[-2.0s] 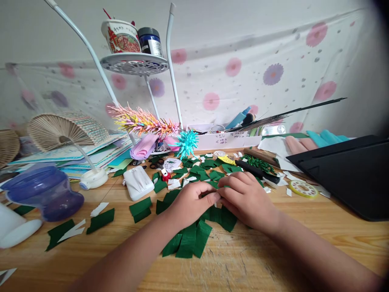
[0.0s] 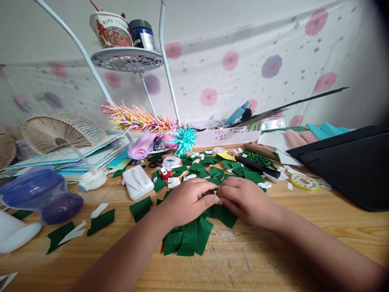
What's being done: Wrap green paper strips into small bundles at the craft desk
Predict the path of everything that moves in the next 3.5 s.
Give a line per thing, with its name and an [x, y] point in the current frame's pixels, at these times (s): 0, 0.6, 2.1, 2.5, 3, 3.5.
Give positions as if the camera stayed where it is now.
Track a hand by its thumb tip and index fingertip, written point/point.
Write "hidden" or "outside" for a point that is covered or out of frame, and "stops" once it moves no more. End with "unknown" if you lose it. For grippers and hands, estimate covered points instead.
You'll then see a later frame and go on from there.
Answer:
left hand: [216, 196]/[219, 191] [216, 195]/[217, 195] [216, 193]/[218, 190] [213, 187]/[212, 201] [215, 188]/[212, 205] [215, 191]/[209, 206]
right hand: [219, 200]/[220, 203] [217, 186]/[225, 200] [217, 190]/[226, 202] [224, 192]/[216, 184] [224, 195]/[218, 197] [225, 197]/[215, 200]

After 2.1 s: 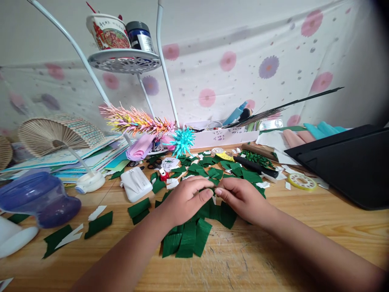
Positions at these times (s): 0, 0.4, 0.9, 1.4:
small rolled green paper strip: [213, 191] [213, 190] [212, 196] [209, 199]
left hand: [214, 194]/[216, 191] [211, 188]/[210, 203] [214, 189]/[211, 206] [213, 192]/[208, 207]
right hand: [215, 191]/[224, 203] [223, 193]/[214, 185] [222, 196]/[217, 198] [223, 198]/[213, 202]

